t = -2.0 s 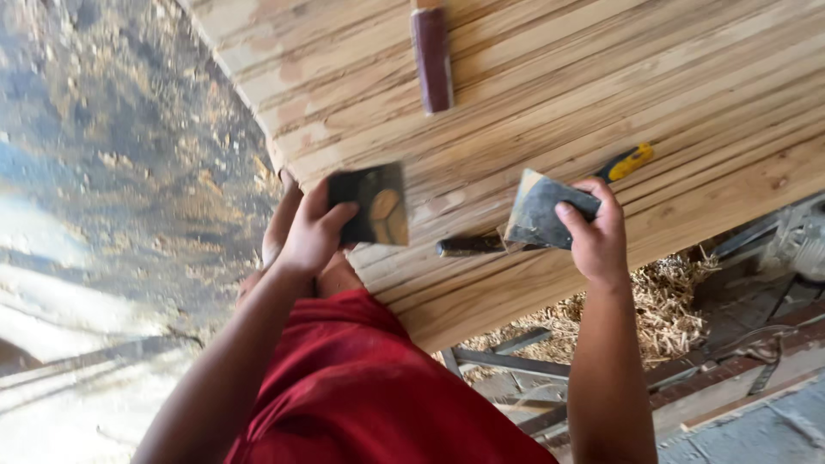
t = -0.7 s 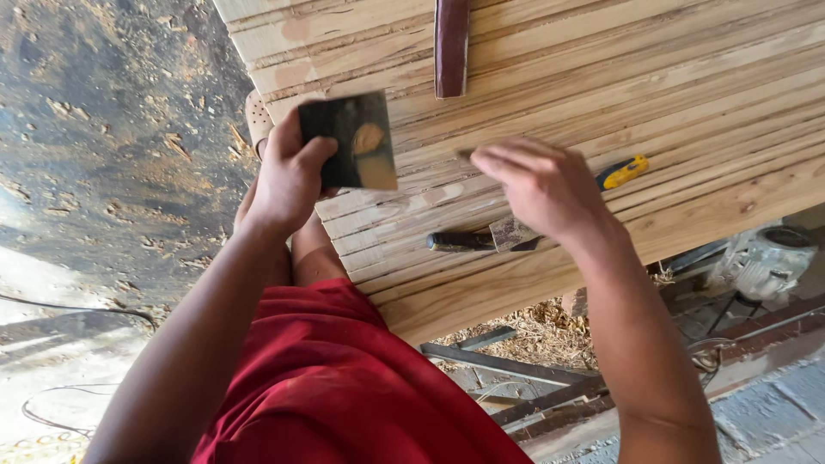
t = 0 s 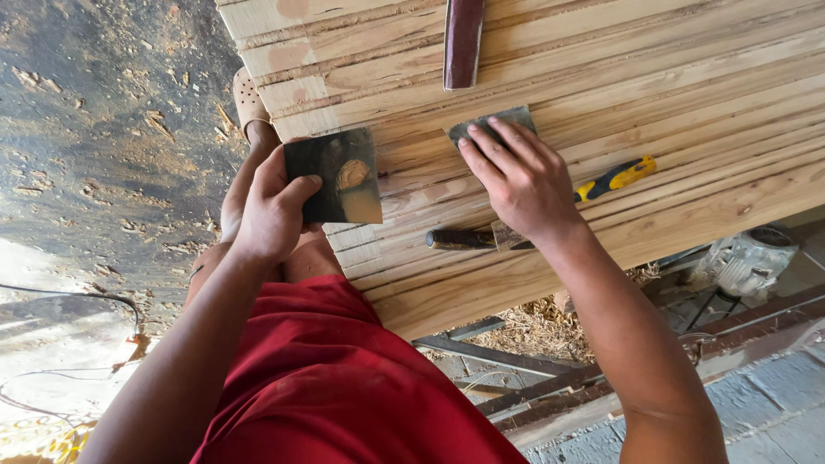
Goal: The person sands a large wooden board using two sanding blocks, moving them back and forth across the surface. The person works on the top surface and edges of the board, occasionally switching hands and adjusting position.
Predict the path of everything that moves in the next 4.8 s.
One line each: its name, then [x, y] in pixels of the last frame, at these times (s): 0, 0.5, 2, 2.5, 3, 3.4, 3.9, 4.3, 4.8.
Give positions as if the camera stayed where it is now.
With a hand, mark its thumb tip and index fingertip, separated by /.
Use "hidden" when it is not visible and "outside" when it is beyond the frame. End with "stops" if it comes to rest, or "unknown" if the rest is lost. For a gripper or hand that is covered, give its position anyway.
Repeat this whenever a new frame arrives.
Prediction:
dark metal scraper with a blob of tan putty: [333, 177] [331, 175] [353, 182] [352, 185] [389, 148] [338, 152] [326, 160] [319, 162] [395, 165]
plain gray metal scraper blade: [494, 134] [492, 136] [514, 133] [520, 126] [445, 218] [508, 131] [485, 145] [462, 140] [459, 173]
left hand: [316, 179]/[324, 150] [312, 175]/[319, 145] [337, 181]/[345, 152] [335, 187]/[344, 157] [368, 156]/[375, 132] [316, 160]/[322, 131] [303, 168]/[309, 134] [298, 168]/[305, 135] [381, 167]/[389, 131]
right hand: [481, 150]/[462, 141] [480, 159]/[460, 141] [500, 146]/[482, 134] [532, 131]/[492, 143] [450, 231]/[436, 198] [512, 145]/[487, 133] [523, 137]/[482, 144] [463, 146]/[437, 140] [504, 190]/[464, 167]

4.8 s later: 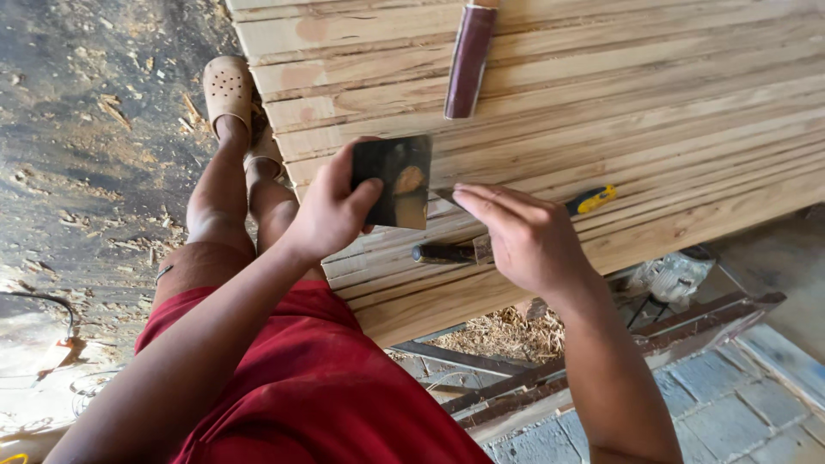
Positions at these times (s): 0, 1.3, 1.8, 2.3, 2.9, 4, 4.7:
dark metal scraper with a blob of tan putty: [391, 182] [354, 69] [349, 68] [352, 67] [340, 67] [332, 65] [334, 61]
plain gray metal scraper blade: [456, 197] [520, 159] [518, 155] [504, 152] [550, 149] stops
left hand: [378, 184]/[386, 148] [331, 83]/[329, 29] [329, 87]/[324, 36] [334, 86]/[329, 37] [322, 89]/[310, 39] [312, 96]/[302, 47] [318, 87]/[303, 39]
right hand: [497, 215]/[462, 192] [502, 178]/[491, 162] [506, 176]/[488, 162] [537, 157]/[502, 163] [538, 161]/[523, 155] [525, 165]/[514, 147] [537, 165]/[513, 161]

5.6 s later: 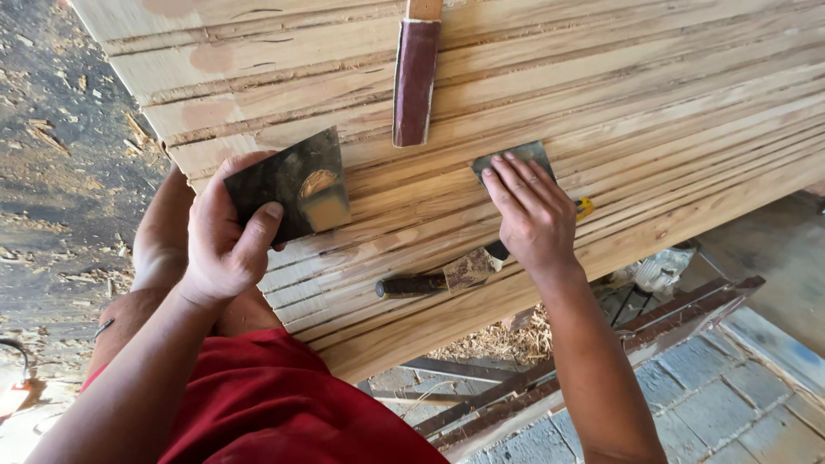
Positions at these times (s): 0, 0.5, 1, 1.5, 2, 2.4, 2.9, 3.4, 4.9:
dark metal scraper with a blob of tan putty: [290, 187] [293, 188] [348, 227] [280, 231] [287, 261] [287, 246] [179, 262] [170, 301] [204, 352]
plain gray metal scraper blade: [513, 171] [521, 197] [423, 282] [486, 177] [468, 177] [353, 290] [359, 320] [391, 350] [347, 352]
left hand: [271, 207]/[274, 162] [274, 212]/[276, 168] [316, 235]/[324, 200] [255, 243]/[252, 197] [269, 269]/[271, 232] [262, 260]/[260, 220] [153, 279]/[142, 233] [137, 318]/[135, 274] [186, 358]/[183, 332]
right hand: [506, 182]/[488, 167] [544, 192]/[494, 192] [414, 299]/[395, 275] [497, 188]/[466, 175] [489, 184]/[451, 185] [360, 299]/[341, 266] [363, 317]/[366, 304] [394, 350]/[392, 330] [369, 345]/[346, 343]

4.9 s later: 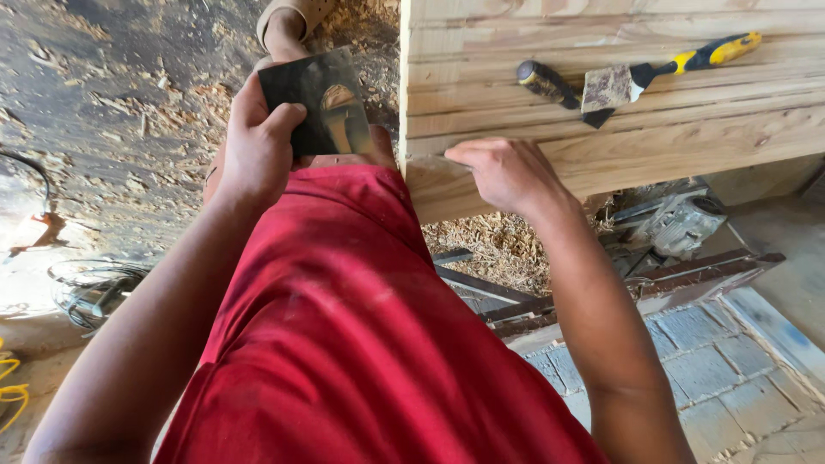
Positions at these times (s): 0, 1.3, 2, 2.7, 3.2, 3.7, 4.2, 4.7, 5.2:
dark metal scraper with a blob of tan putty: [316, 104] [328, 156] [322, 161] [315, 146] [312, 141] [313, 150] [314, 153] [323, 157] [318, 146]
plain gray metal scraper blade: [451, 160] hidden [435, 192] [458, 166] [461, 176] [467, 170] [466, 170] [447, 155] hidden
left hand: [299, 102]/[298, 73] [310, 162]/[308, 137] [307, 160]/[306, 140] [298, 150]/[298, 123] [294, 147]/[293, 119] [295, 156]/[291, 123] [297, 157]/[295, 126] [305, 162]/[304, 143] [302, 150]/[301, 132]
right hand: [481, 153]/[451, 151] [471, 179]/[446, 180] [463, 205]/[439, 187] [484, 171]/[460, 156] [484, 179]/[459, 168] [465, 175]/[449, 158] [463, 175]/[446, 158] [477, 150]/[442, 145] [491, 179]/[476, 154]

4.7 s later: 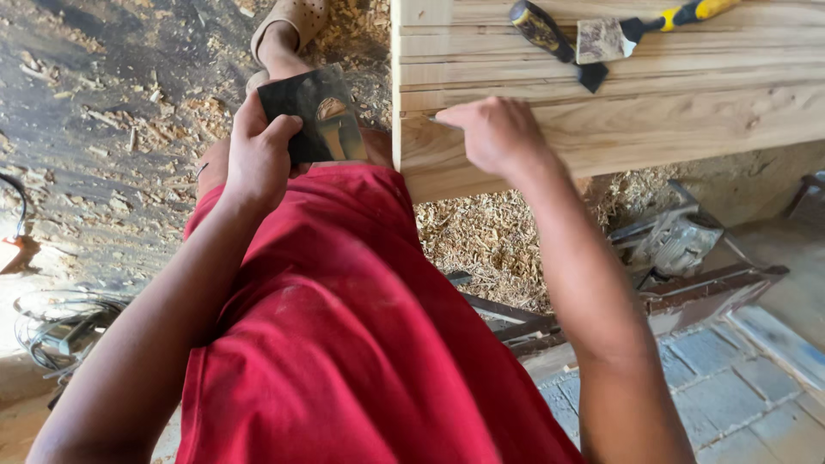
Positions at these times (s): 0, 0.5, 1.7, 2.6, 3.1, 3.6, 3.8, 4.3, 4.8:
dark metal scraper with a blob of tan putty: [312, 115] [307, 102] [345, 101] [337, 116] [354, 112] [314, 90] [312, 89] [324, 97] [318, 96]
plain gray metal scraper blade: [442, 121] hidden [406, 156] [418, 179] [402, 169] [449, 63] [446, 63] [479, 82] [455, 96]
left hand: [293, 117]/[291, 98] [289, 104]/[288, 86] [322, 103]/[324, 90] [315, 123]/[310, 106] [338, 114]/[346, 67] [293, 96]/[286, 66] [292, 94]/[286, 71] [302, 101]/[298, 79] [297, 98]/[288, 84]
right hand: [473, 111]/[437, 111] [490, 142]/[473, 118] [410, 171]/[408, 131] [418, 193]/[420, 154] [440, 165]/[411, 164] [493, 76]/[460, 59] [483, 77]/[455, 62] [512, 61]/[464, 70] [493, 107]/[466, 91]

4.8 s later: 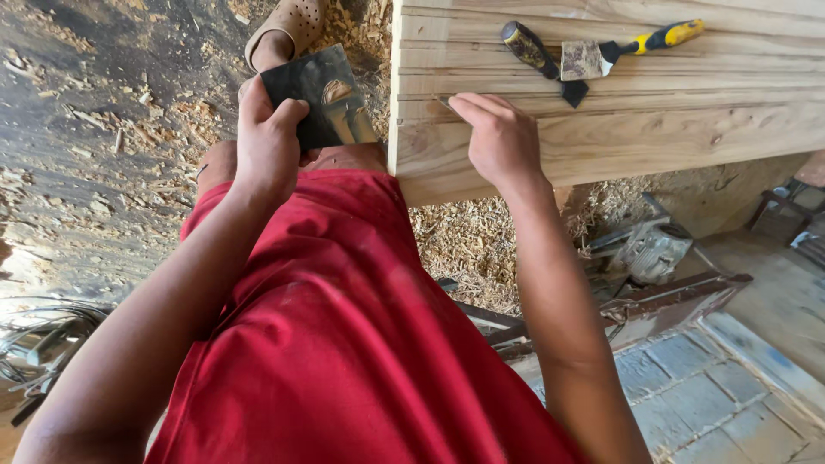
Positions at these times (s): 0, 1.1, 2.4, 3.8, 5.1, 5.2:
dark metal scraper with a blob of tan putty: [318, 99] [309, 100] [517, 208] [679, 196] [750, 143] [766, 133]
plain gray metal scraper blade: [447, 103] [391, 126] [551, 276] [705, 253] [805, 176] [817, 168]
left hand: [298, 100]/[289, 86] [286, 109]/[290, 105] [509, 205]/[514, 193] [678, 192]/[676, 186] [748, 142]/[746, 132] [766, 127]/[766, 116]
right hand: [483, 115]/[458, 99] [397, 155]/[402, 105] [563, 276]/[561, 258] [709, 253]/[710, 242] [809, 176]/[810, 165] [824, 166]/outside

